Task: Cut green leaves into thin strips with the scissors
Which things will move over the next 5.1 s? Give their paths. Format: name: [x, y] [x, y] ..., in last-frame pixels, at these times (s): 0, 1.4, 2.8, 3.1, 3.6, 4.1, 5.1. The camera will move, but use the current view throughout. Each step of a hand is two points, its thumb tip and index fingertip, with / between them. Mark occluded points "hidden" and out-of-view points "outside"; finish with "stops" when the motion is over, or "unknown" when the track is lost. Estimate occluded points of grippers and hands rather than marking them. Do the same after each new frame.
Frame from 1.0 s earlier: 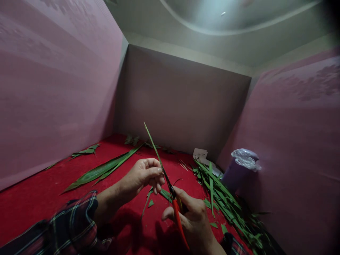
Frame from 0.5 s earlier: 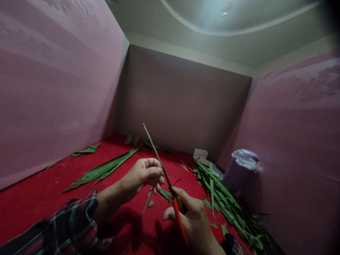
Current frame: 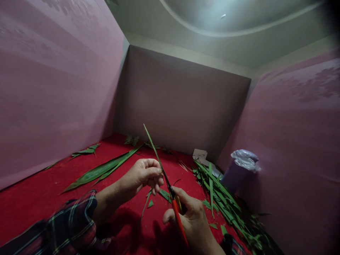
thin green leaf strip: [158, 159] [159, 161] [159, 160] [159, 160] [158, 161] [159, 161] [161, 166]
left hand: [164, 171]/[160, 173] [164, 168]/[159, 169] [164, 170]/[159, 171] [164, 170]/[160, 172] [164, 171]/[160, 173] [164, 172]/[160, 173] [167, 178]/[163, 178]

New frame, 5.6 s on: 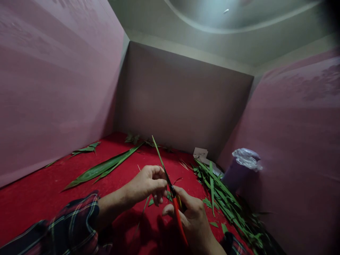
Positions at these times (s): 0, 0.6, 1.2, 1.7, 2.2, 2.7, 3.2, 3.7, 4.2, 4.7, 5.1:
left hand: [171, 185]/[168, 185] [164, 165]/[160, 167] [166, 169]/[162, 170] [165, 173]/[162, 172] [167, 174]/[164, 174] [167, 173]/[164, 174] [167, 172]/[164, 173] [166, 172]/[164, 174] [168, 171]/[164, 172] [165, 164]/[160, 165] [165, 164]/[160, 167]
right hand: [165, 204]/[165, 191] [165, 204]/[167, 190] [164, 204]/[167, 190] [164, 205]/[167, 191] [164, 204]/[166, 191] [165, 204]/[169, 189] [166, 206]/[168, 190] [167, 202]/[171, 182] [170, 200]/[171, 182] [168, 201]/[169, 185] [167, 203]/[170, 185]

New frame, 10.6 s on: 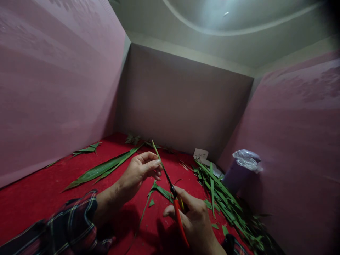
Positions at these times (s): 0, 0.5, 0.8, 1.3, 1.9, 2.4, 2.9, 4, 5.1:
thin green leaf strip: [160, 162] [162, 164] [162, 163] [158, 161] [162, 166] [160, 163] [160, 164] [163, 175] [164, 175]

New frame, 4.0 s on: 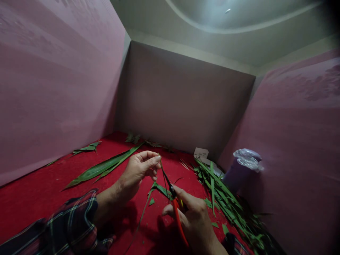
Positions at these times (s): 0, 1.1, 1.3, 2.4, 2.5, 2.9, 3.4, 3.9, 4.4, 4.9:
red-handled scissors: [175, 198] [175, 197] [175, 197] [176, 198] [176, 198] [175, 198] [175, 198] [176, 198] [176, 199] [189, 192]
thin green leaf strip: [163, 174] [165, 174] [164, 175] [165, 176] [165, 176] [164, 175] [165, 177] [166, 179] [167, 184] [165, 190]
left hand: [161, 157]/[160, 159] [163, 162]/[160, 166] [163, 164]/[161, 167] [163, 163]/[161, 167] [163, 163]/[161, 167] [161, 160]/[159, 163] [162, 162]/[160, 165] [163, 164]/[160, 167] [163, 164]/[160, 167] [159, 161]/[156, 164]
right hand: [164, 205]/[168, 188] [166, 205]/[168, 186] [165, 205]/[168, 187] [166, 203]/[168, 188] [166, 203]/[169, 187] [164, 206]/[169, 187] [165, 203]/[169, 186] [166, 204]/[170, 186] [168, 203]/[168, 188] [178, 189]/[177, 185]

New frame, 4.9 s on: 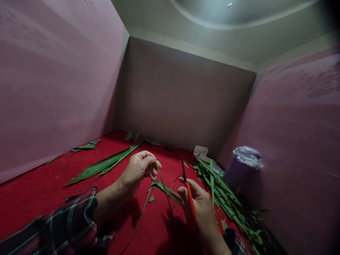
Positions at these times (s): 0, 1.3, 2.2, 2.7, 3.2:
red-handled scissors: [189, 189] [188, 187] [185, 188] [181, 189] [179, 190]
thin green leaf strip: [164, 187] [159, 169] [130, 150] [117, 141] [117, 141]
long broad green leaf: [97, 168] [97, 168] [97, 168] [110, 160] [105, 159]
left hand: [158, 159]/[156, 161] [160, 168]/[158, 173] unknown
right hand: [177, 187]/[176, 182] [179, 185]/[177, 183] [177, 189]/[178, 186] [174, 192]/[176, 186] [173, 193]/[175, 186]

